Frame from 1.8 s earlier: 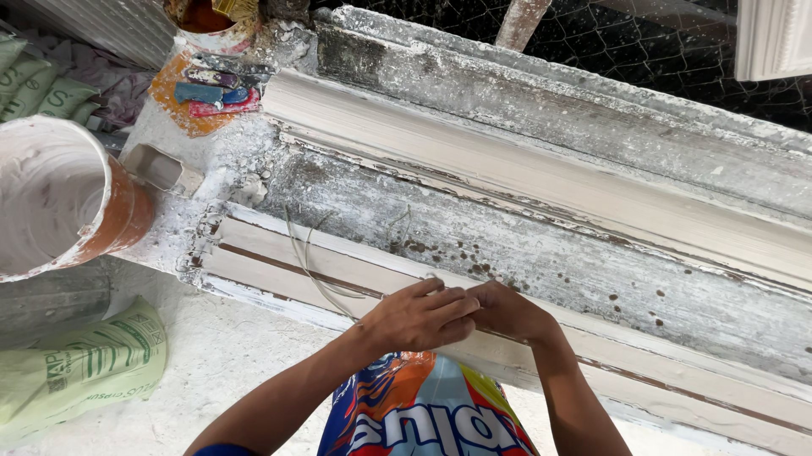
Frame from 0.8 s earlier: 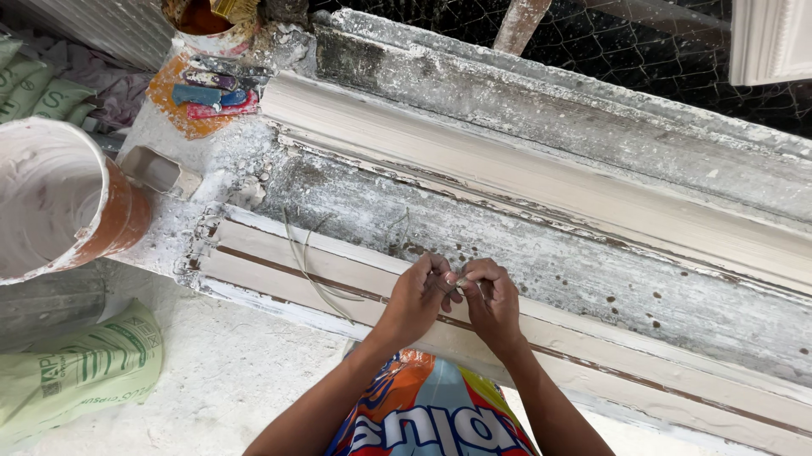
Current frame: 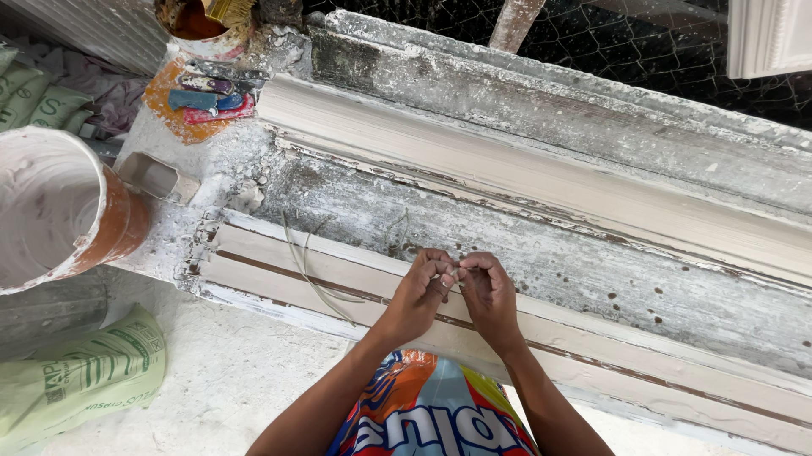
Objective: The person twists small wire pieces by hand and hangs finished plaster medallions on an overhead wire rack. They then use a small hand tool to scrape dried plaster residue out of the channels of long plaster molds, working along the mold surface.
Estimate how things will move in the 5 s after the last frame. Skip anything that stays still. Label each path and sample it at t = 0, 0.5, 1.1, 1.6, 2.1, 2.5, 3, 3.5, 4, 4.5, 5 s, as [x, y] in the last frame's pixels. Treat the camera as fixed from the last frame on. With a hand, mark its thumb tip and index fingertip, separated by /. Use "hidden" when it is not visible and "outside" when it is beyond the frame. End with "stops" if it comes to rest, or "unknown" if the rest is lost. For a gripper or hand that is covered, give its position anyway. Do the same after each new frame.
thin pale green wire piece: [455, 270] [452, 274] [465, 285] [466, 285] [446, 303] [449, 284] [409, 285] [379, 286] [376, 297] [359, 290] [364, 282]
left hand: [452, 279]/[455, 279] [450, 275]/[449, 279] [472, 287]/[470, 279] [454, 289]/[459, 294] [431, 287]/[425, 307] [420, 269]/[429, 260] [419, 279]/[431, 282] [385, 300]/[401, 315] [389, 312]/[392, 314] [375, 279]/[381, 271] [382, 279]/[377, 281]
right hand: [461, 273]/[462, 265] [458, 276]/[460, 273] [483, 279]/[479, 279] [463, 290]/[463, 270] [473, 291]/[471, 305] [464, 279]/[455, 281] [456, 283]/[455, 283] [449, 294]/[449, 296] [441, 288]/[443, 291] [411, 295]/[416, 301] [404, 286]/[408, 288]

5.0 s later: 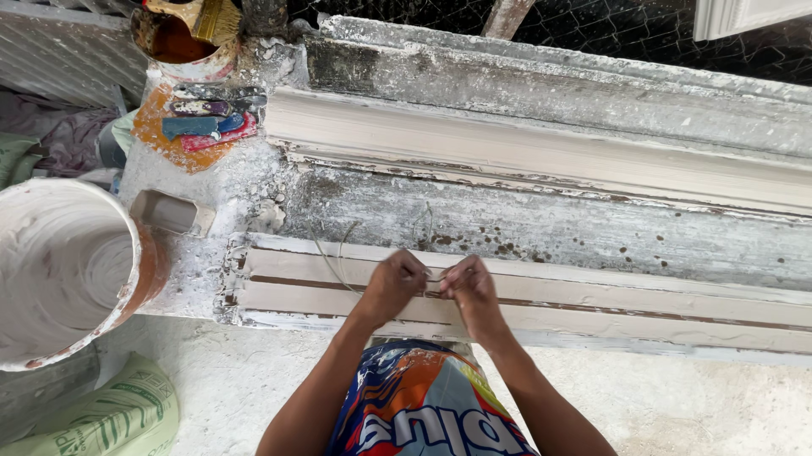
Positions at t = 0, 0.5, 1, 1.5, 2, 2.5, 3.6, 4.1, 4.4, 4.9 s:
thin pale green wire piece: [435, 277] [445, 279] [417, 214] stops
thin pale green wire piece: [341, 262] [341, 262] [346, 239] [379, 235] [426, 256] [450, 256] [457, 289] [470, 251] [471, 251] [474, 287]
left hand: [425, 274]/[421, 276] [425, 280]/[424, 285] [375, 246]/[364, 235] [379, 239]/[384, 237] [422, 267]/[428, 273] [442, 266]/[446, 279] [427, 287]/[431, 279] [443, 270]/[443, 277] [453, 288]/[455, 280] [470, 323]/[477, 321]
right hand: [451, 276]/[453, 277] [469, 271]/[469, 270] [487, 280]/[482, 272] [439, 291]/[420, 299] [472, 250]/[459, 255] [463, 257]/[437, 254] [489, 268]/[468, 260] [450, 262]/[433, 257] [459, 259]/[447, 254] [470, 310]/[463, 312]

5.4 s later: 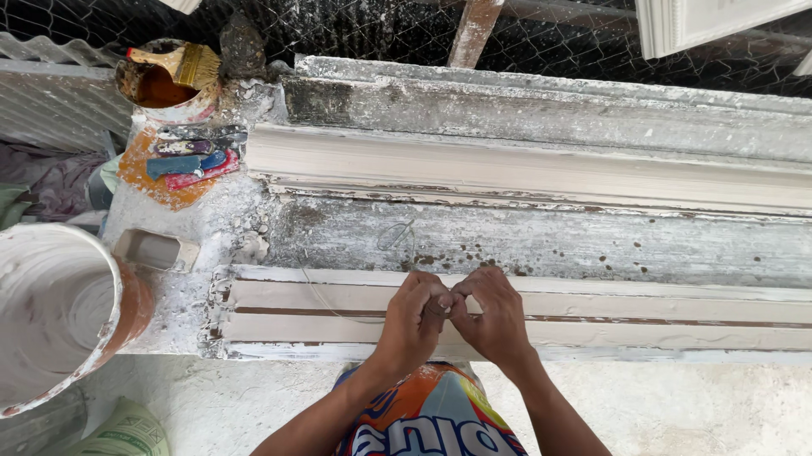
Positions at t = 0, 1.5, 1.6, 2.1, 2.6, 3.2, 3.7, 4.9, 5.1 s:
thin pale green wire piece: [448, 304] [442, 290] [438, 288] [445, 293] [452, 295] [449, 305] [455, 317] [416, 313] [455, 302]
left hand: [442, 299]/[447, 302] [439, 295]/[439, 294] [436, 291]/[438, 294] [441, 294]/[439, 294] [447, 308]/[447, 290] [433, 298]/[443, 306] [445, 316]/[426, 333] [408, 288]/[417, 285] [425, 309]/[440, 323]
right hand: [455, 297]/[459, 295] [451, 290]/[447, 283] [447, 297]/[442, 285] [450, 297]/[453, 294] [465, 295]/[463, 293] [442, 327]/[433, 288] [479, 309]/[479, 323] [449, 343]/[450, 345] [484, 290]/[482, 297]

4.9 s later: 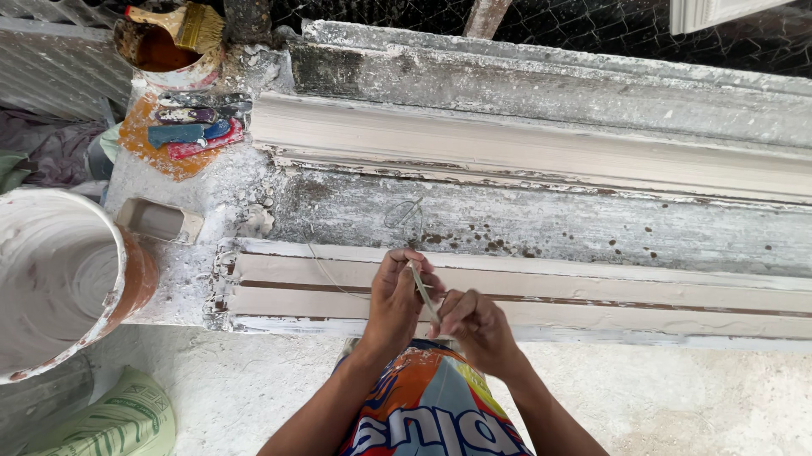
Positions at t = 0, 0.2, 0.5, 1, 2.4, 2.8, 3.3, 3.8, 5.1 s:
thin pale green wire piece: [424, 291] [465, 282] [468, 299] [440, 289] [445, 297] [419, 293] [413, 228] hidden hidden
thin pale green wire piece: [330, 276] [330, 276] [330, 276] [330, 276] [330, 276] [330, 276] [330, 276] [333, 277] [476, 267]
left hand: [416, 266]/[426, 263] [435, 287]/[450, 301] [459, 334]/[455, 336] [416, 278]/[426, 279] [425, 323]/[428, 331] [407, 255]/[400, 250] [411, 253]/[416, 258] [378, 288]/[379, 278] [459, 269]/[460, 272]
right hand: [458, 322]/[459, 324] [494, 270]/[491, 277] [491, 278]/[490, 282] [479, 289]/[477, 292] [463, 285]/[462, 289] [431, 305]/[436, 308] [484, 269]/[476, 263] [472, 286]/[463, 281] [482, 245]/[464, 251]

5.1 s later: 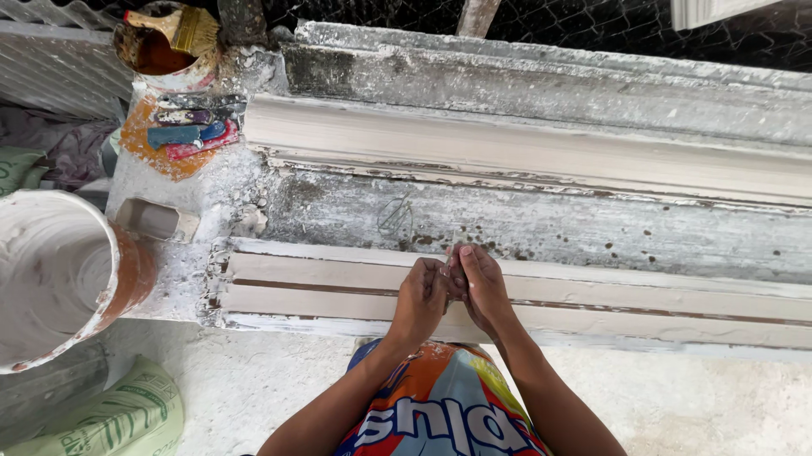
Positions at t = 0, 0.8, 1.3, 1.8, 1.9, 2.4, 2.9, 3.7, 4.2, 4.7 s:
thin pale green wire piece: [452, 272] [494, 258] [459, 267] [493, 234] [502, 226] [526, 241] [535, 260] [545, 247] [538, 240] [526, 236]
left hand: [444, 272]/[446, 274] [488, 273]/[487, 249] [431, 275]/[434, 268] [479, 255]/[477, 257] [487, 259]/[484, 257] [524, 277]/[531, 269] [523, 277]/[532, 268] [522, 241]/[518, 244] [524, 249]/[523, 240] [512, 242]/[511, 245]
right hand: [468, 248]/[451, 254] [496, 257]/[488, 262] [472, 243]/[454, 245] [484, 238]/[468, 238] [488, 236]/[474, 240] [507, 259]/[496, 260] [520, 272]/[513, 271] [528, 247]/[536, 245] [525, 240]/[521, 238] [519, 249]/[516, 238]

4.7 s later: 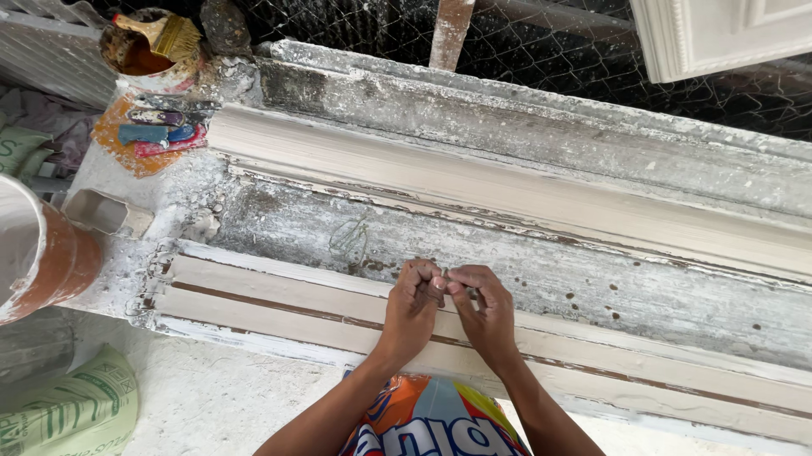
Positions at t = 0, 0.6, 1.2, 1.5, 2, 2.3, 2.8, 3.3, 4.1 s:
thin pale green wire piece: [445, 276] [462, 281] [466, 275] [458, 287] [453, 290] [457, 300] [446, 288] [469, 295] [453, 304]
left hand: [443, 279]/[444, 282] [463, 289]/[459, 280] [450, 288]/[454, 282] [449, 294]/[451, 303] [443, 299]/[455, 296] [444, 305]/[461, 318] [426, 278]/[439, 279] [452, 310]/[447, 316] [439, 308]/[434, 311]
right hand: [453, 288]/[452, 276] [475, 280]/[473, 279] [469, 281]/[467, 264] [472, 289]/[468, 301] [478, 288]/[467, 292] [490, 280]/[484, 286] [480, 301]/[483, 304] [486, 286]/[489, 287] [473, 287]/[474, 286]

